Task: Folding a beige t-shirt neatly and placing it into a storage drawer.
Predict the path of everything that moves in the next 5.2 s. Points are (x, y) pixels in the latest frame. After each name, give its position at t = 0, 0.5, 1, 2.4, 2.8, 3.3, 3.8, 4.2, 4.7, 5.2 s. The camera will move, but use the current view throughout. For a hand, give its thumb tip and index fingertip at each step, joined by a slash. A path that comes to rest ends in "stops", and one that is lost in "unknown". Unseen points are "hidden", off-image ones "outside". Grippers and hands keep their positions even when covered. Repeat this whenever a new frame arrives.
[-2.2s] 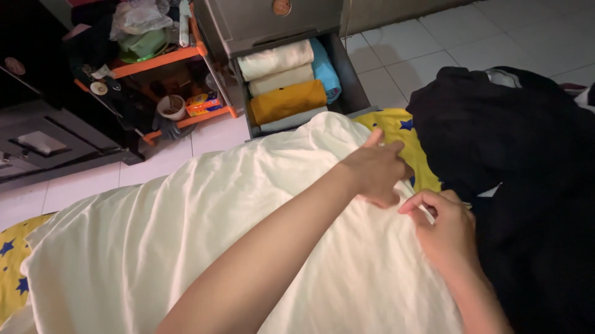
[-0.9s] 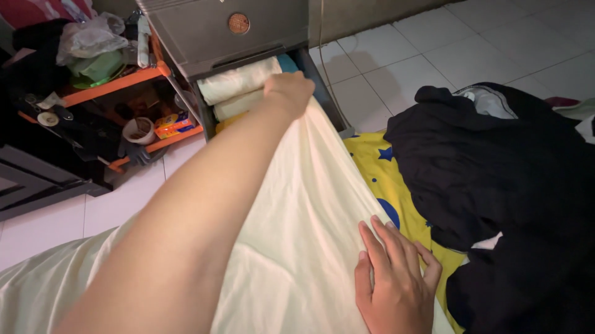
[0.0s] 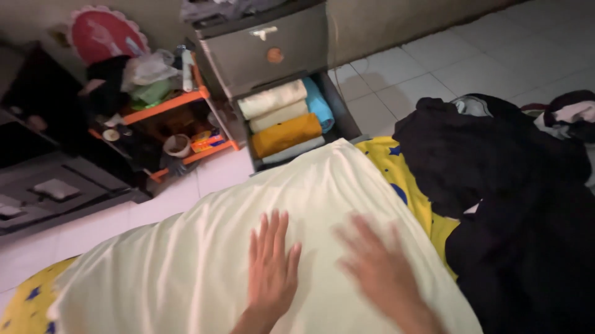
beige t-shirt: (270, 260) (270, 260) (270, 260) (280, 287) (290, 280) (265, 305) (258, 315) (238, 308) (245, 249) (221, 257)
left hand: (294, 246)/(284, 215) outside/(268, 313) outside outside outside outside outside outside outside outside
right hand: (348, 265)/(338, 229) outside outside/(361, 313) outside (334, 312)/(356, 275) outside outside outside (147, 304)/(157, 274) (106, 318)/(85, 325)

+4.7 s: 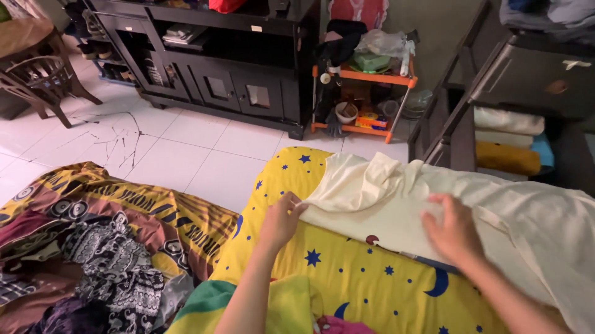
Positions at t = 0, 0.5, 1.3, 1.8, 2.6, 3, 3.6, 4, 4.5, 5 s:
beige t-shirt: (465, 223) (447, 215) (442, 217) (449, 224) (446, 227) (447, 232) (452, 220) (463, 228) (463, 228) (481, 231)
left hand: (307, 210)/(304, 209) (308, 211)/(304, 211) (309, 198)/(304, 196) (339, 168)/(336, 171) (368, 126)/(364, 130) (343, 159)/(327, 156) (318, 192)/(307, 198) (310, 204)/(303, 198) (363, 224)/(343, 191) (451, 244)/(454, 219)
right hand: (419, 212)/(430, 198) (386, 203)/(361, 198) (373, 200)/(376, 184) (417, 192)/(429, 184) (433, 165)/(431, 163) (414, 185)/(419, 170) (367, 225)/(381, 191) (364, 252)/(378, 211) (421, 274)/(433, 240) outside

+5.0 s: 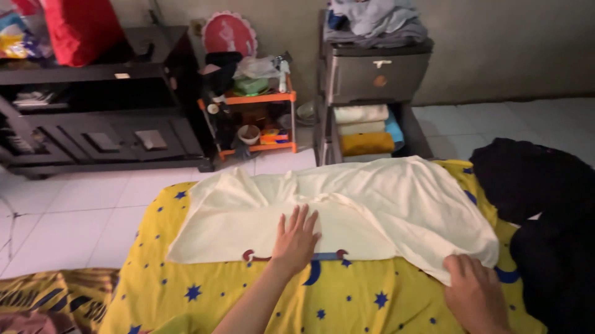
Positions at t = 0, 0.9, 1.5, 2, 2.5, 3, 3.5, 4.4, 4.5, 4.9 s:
beige t-shirt: (344, 213) (333, 219) (327, 213) (324, 256) (329, 255) (327, 252) (320, 251) stops
left hand: (316, 233)/(315, 211) (328, 219)/(321, 193) (189, 241)/(217, 220) (172, 325)/(207, 283) (323, 252)/(318, 239) (315, 247)/(313, 236) (364, 299)/(364, 267) (205, 243)/(189, 225) (206, 225)/(191, 217) (214, 208)/(206, 201)
right hand: (446, 280)/(446, 268) (470, 220)/(489, 242) (489, 220)/(495, 239) (496, 290)/(500, 298) (481, 257)/(474, 242) (480, 262)/(470, 238) (460, 287)/(472, 256) (265, 281)/(277, 244) (270, 253)/(290, 229) (280, 216)/(287, 219)

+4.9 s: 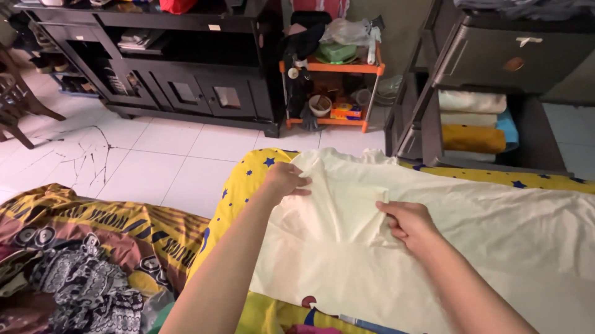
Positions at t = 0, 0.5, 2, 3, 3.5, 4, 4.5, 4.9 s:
beige t-shirt: (423, 250) (422, 252) (423, 261) (415, 265) (414, 267) (417, 264) (417, 257) (406, 257)
left hand: (311, 182)/(300, 172) (319, 170)/(307, 164) (286, 263)/(286, 241) (298, 238)/(289, 219) (298, 264)/(304, 222) (288, 276)/(265, 213) (333, 237)/(330, 233) (327, 232)/(330, 218)
right hand: (379, 205)/(384, 209) (381, 204)/(390, 200) (365, 272)/(366, 264) (355, 264)/(378, 262) (346, 269)/(350, 251) (350, 273)/(372, 240) (364, 265)/(365, 250) (361, 273)/(359, 245)

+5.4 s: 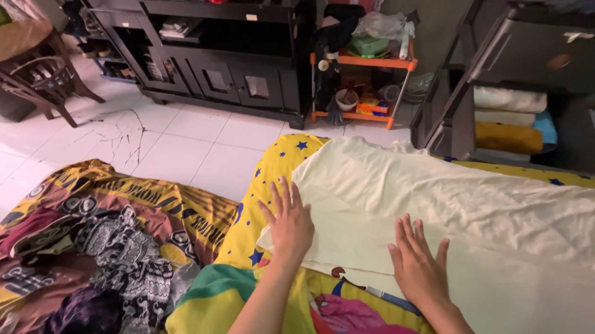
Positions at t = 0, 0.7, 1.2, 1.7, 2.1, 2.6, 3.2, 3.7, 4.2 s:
left hand: (308, 205)/(295, 181) (314, 196)/(297, 188) (323, 197)/(300, 185) (325, 205)/(332, 191) (316, 237)/(321, 192) (315, 219)/(296, 190) (350, 208)/(345, 202) (331, 195)/(320, 191) (301, 176)/(305, 169)
right hand: (390, 247)/(397, 220) (375, 262)/(378, 231) (376, 261)/(378, 231) (376, 254)/(380, 225) (377, 256)/(379, 225) (379, 252)/(381, 225) (393, 225)/(397, 225) (397, 222)/(404, 225) (411, 222)/(407, 222)

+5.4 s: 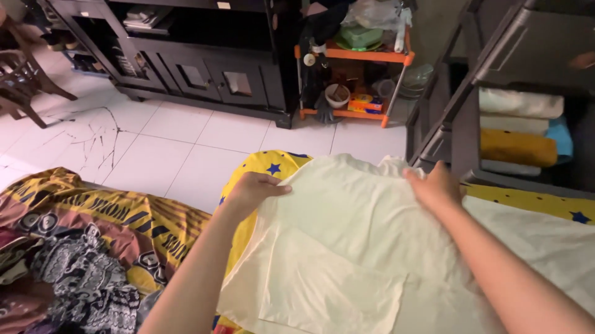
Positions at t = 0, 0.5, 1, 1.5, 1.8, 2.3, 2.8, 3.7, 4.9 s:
beige t-shirt: (428, 269) (424, 254) (462, 333) (463, 328) outside outside outside outside outside
left hand: (292, 193)/(282, 186) (270, 191)/(273, 186) (265, 200)/(277, 202) (278, 219)/(284, 183) outside/(452, 307) outside outside outside (473, 285)/(478, 285)
right hand: (405, 173)/(437, 168) (430, 153)/(430, 141) outside (570, 298)/(548, 286) outside outside outside outside outside

